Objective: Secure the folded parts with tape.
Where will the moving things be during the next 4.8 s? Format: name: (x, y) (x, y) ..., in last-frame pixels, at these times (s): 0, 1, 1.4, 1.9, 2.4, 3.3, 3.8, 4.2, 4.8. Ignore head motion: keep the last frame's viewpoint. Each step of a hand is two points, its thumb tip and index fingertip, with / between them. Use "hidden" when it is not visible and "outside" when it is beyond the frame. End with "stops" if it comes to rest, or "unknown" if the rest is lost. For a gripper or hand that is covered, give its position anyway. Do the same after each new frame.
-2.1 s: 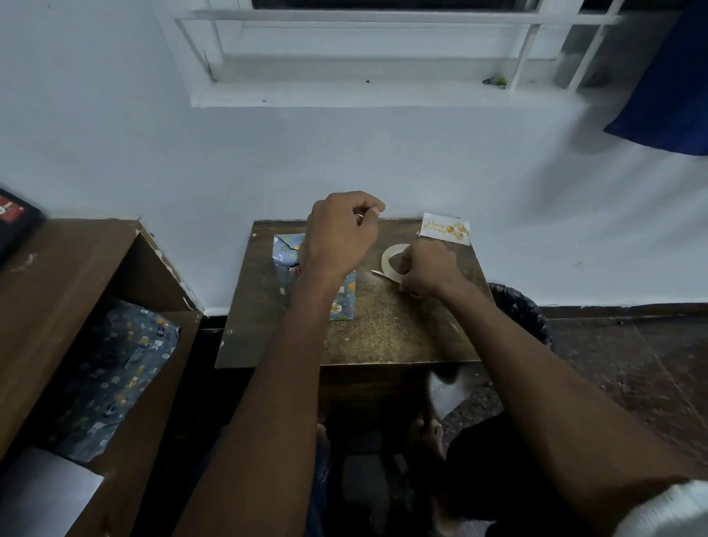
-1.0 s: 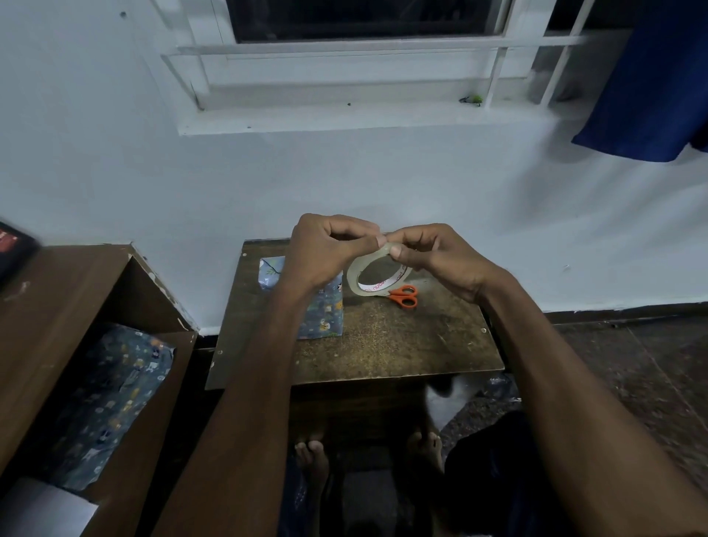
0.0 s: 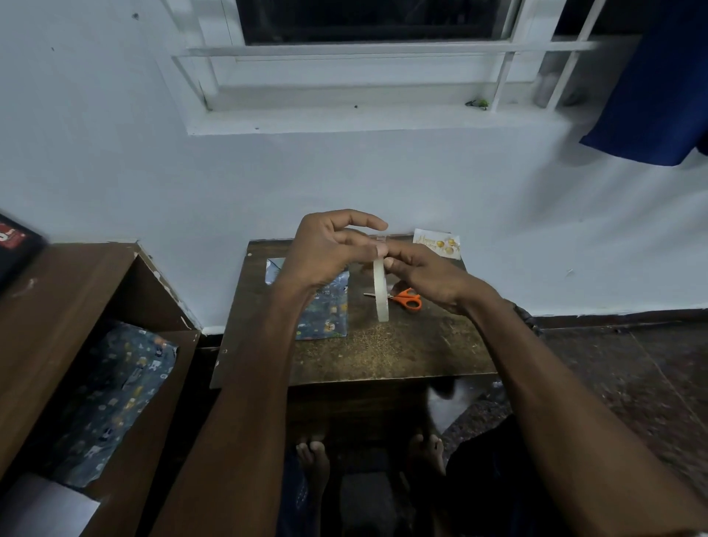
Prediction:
roll of clear tape: (381, 289) (375, 271) (374, 278) (371, 273) (370, 277) (365, 280) (367, 278) (364, 285) (375, 276)
orange-handled scissors: (399, 298) (395, 293) (407, 264) (416, 251) (404, 256) (407, 250) (400, 298) stops
left hand: (382, 252)/(378, 230) (354, 247)/(377, 226) (356, 246)/(379, 226) (349, 244)/(378, 222) (350, 254)/(382, 227) (373, 259)/(373, 210) (378, 252)/(365, 203) (381, 245)/(357, 185) (377, 232)/(330, 185)
right hand: (385, 260)/(364, 259) (407, 289)/(409, 280) (411, 275)/(418, 276) (413, 270)/(413, 255) (410, 273)/(400, 256) (414, 267)/(406, 247) (388, 287)/(382, 250) (374, 263)/(372, 281) (387, 249)/(380, 253)

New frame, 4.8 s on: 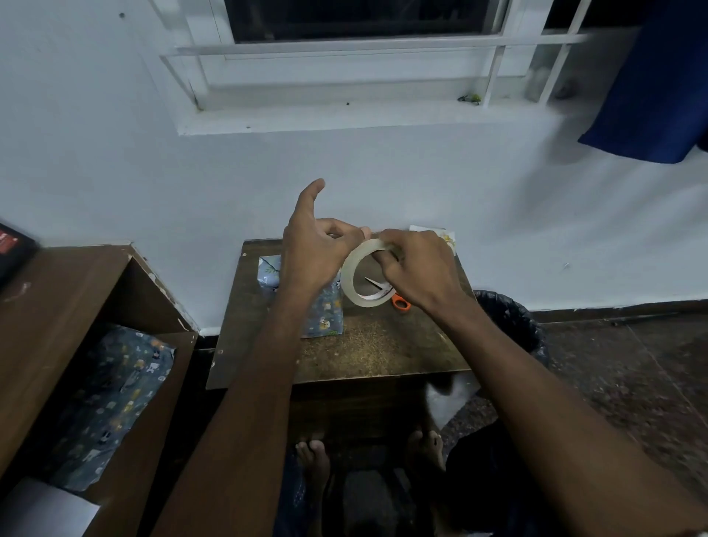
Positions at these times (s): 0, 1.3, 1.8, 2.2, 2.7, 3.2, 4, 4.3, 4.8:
roll of clear tape: (370, 273) (402, 287) stops
box wrapped in blue patterned paper: (314, 300) (304, 296) (299, 298) (296, 300) stops
small piece of clear tape: hidden (285, 173) (277, 250) (277, 257) (281, 263) hidden hidden hidden hidden
left hand: (370, 229)/(323, 183) (234, 189)/(284, 177) (230, 227)/(273, 251) (231, 227)/(273, 258) (233, 224)/(275, 258) (228, 228)/(277, 264) (230, 227)/(273, 258) (228, 226)/(271, 257) (235, 229)/(272, 261)
right hand: (380, 246)/(374, 251) (310, 292)/(306, 250) (326, 276)/(302, 261) (328, 279)/(289, 261) (333, 280)/(297, 262) (327, 278)/(288, 260) (326, 280)/(287, 267) (326, 288)/(284, 264) (320, 291)/(279, 256)

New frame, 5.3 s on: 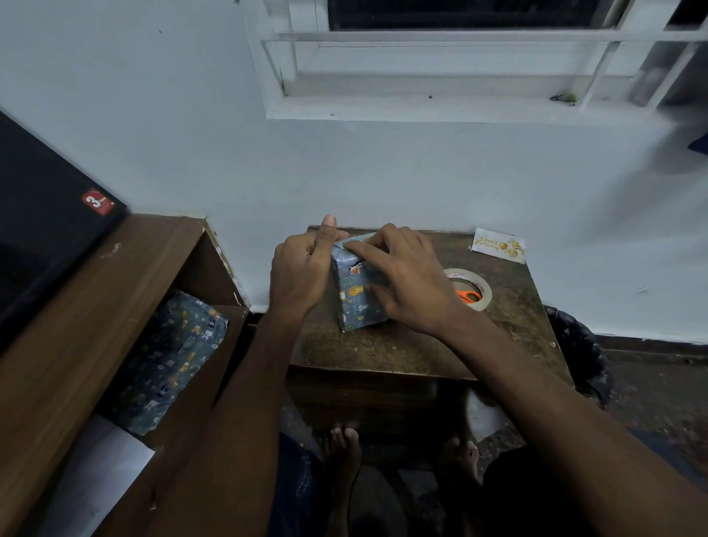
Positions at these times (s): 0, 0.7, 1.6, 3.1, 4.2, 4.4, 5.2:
roll of clear tape: (467, 290) (467, 290) (449, 277) (457, 273) (444, 280) stops
box wrapped in blue patterned paper: (360, 286) (379, 287) (385, 291) stops
left hand: (327, 215)/(349, 237) (365, 204)/(376, 223) (425, 231)/(444, 215) (439, 213)/(439, 213) (452, 241)/(449, 215) (449, 242)/(454, 218) (419, 251)/(452, 223)
right hand: (372, 288)/(353, 243) (387, 281)/(401, 249) (457, 293)/(465, 295) (452, 249)/(437, 260) (447, 267)/(434, 247) (478, 292)/(468, 285) (463, 288)/(462, 280)

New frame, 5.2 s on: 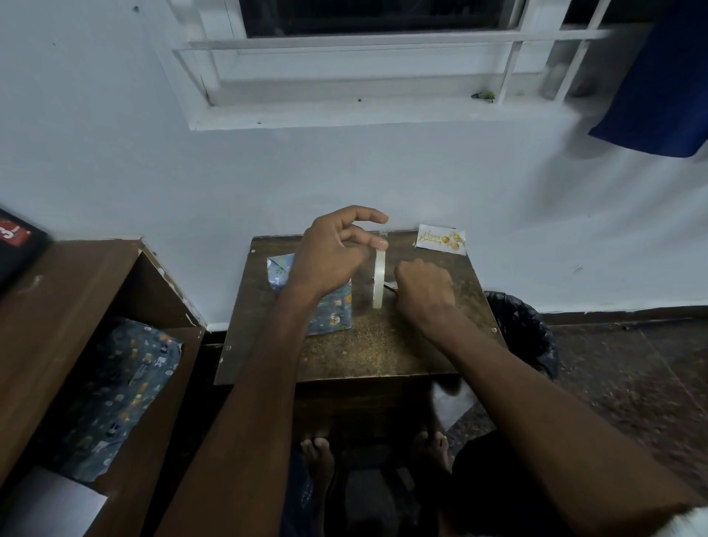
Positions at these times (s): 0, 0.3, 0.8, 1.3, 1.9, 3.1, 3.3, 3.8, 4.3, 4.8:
roll of clear tape: (379, 278) (377, 276) (377, 275) (377, 274) (378, 278) (376, 289) (376, 293) (377, 275) (385, 271) (383, 296)
orange-handled scissors: (392, 289) (414, 259) (423, 260) (416, 260) (412, 255) (413, 300) stops
left hand: (354, 254)/(382, 224) (353, 252)/(379, 221) (349, 254)/(380, 223) (350, 256)/(381, 223) (352, 261)/(383, 226) (386, 256)/(383, 215) (384, 248)/(376, 209) (380, 232)/(354, 197) (326, 191)/(319, 179) (272, 186)/(320, 184)
right hand: (407, 285)/(406, 277) (426, 279)/(417, 264) (436, 274)/(422, 259) (425, 276)/(413, 257) (423, 272)/(409, 251) (374, 274)/(364, 253) (380, 270)/(379, 282) (387, 256)/(378, 248) (385, 271)/(388, 263) (364, 290)/(377, 257)

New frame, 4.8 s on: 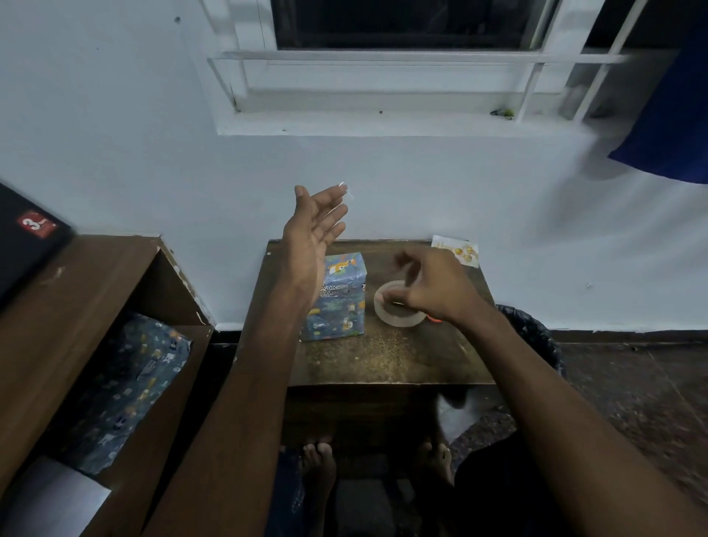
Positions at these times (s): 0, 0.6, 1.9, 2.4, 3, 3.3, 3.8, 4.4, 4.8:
small piece of clear tape: (343, 186) (332, 252) (337, 266) hidden hidden hidden hidden hidden hidden
left hand: (298, 192)/(343, 192) (280, 225)/(327, 247) (291, 231)/(333, 240) (296, 230)/(331, 233) (291, 237)/(326, 232) (289, 238)/(313, 226) (292, 239)/(319, 245) (303, 236)/(326, 219) (319, 217)/(334, 202)
right hand: (379, 297)/(393, 265) (343, 292)/(342, 261) (341, 279)/(341, 255) (365, 266)/(345, 253) (361, 261)/(343, 259) (343, 265)/(340, 261) (348, 265)/(340, 262) (339, 288)/(360, 260) (339, 299)/(352, 254)

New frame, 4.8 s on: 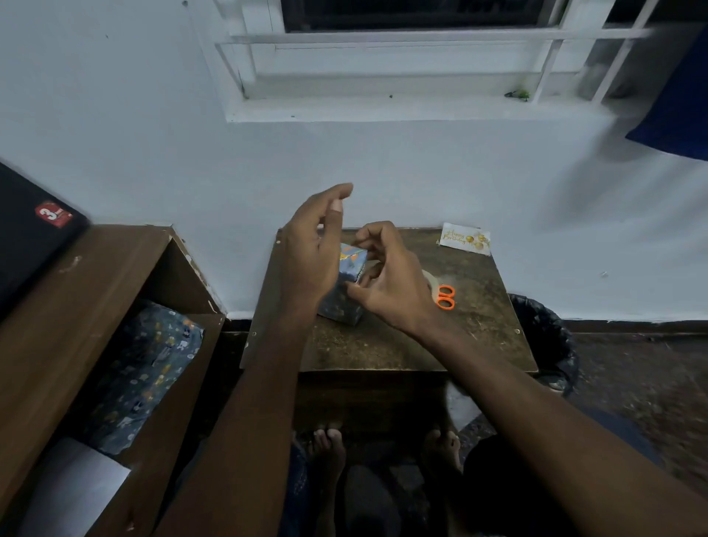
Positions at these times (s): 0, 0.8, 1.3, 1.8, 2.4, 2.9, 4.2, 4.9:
roll of clear tape: (428, 286) (403, 281) (401, 273) (389, 275) (404, 281) (397, 274) (392, 267) (391, 268)
orange-handled scissors: (442, 296) (442, 296) (442, 296) (442, 296) (442, 296) (442, 296) (447, 252) (439, 254)
left hand: (329, 202)/(344, 187) (365, 213)/(379, 200) (404, 227)/(403, 240) (402, 234)/(402, 234) (404, 242)/(403, 219) (404, 239)/(403, 221) (380, 249)/(400, 219) (383, 252)/(403, 217)
right hand: (349, 286)/(362, 240) (400, 299)/(413, 298) (412, 278)/(412, 228) (404, 265)/(410, 248) (410, 261)/(405, 254) (430, 281)/(422, 269) (452, 271)/(441, 257) (441, 272)/(429, 259)

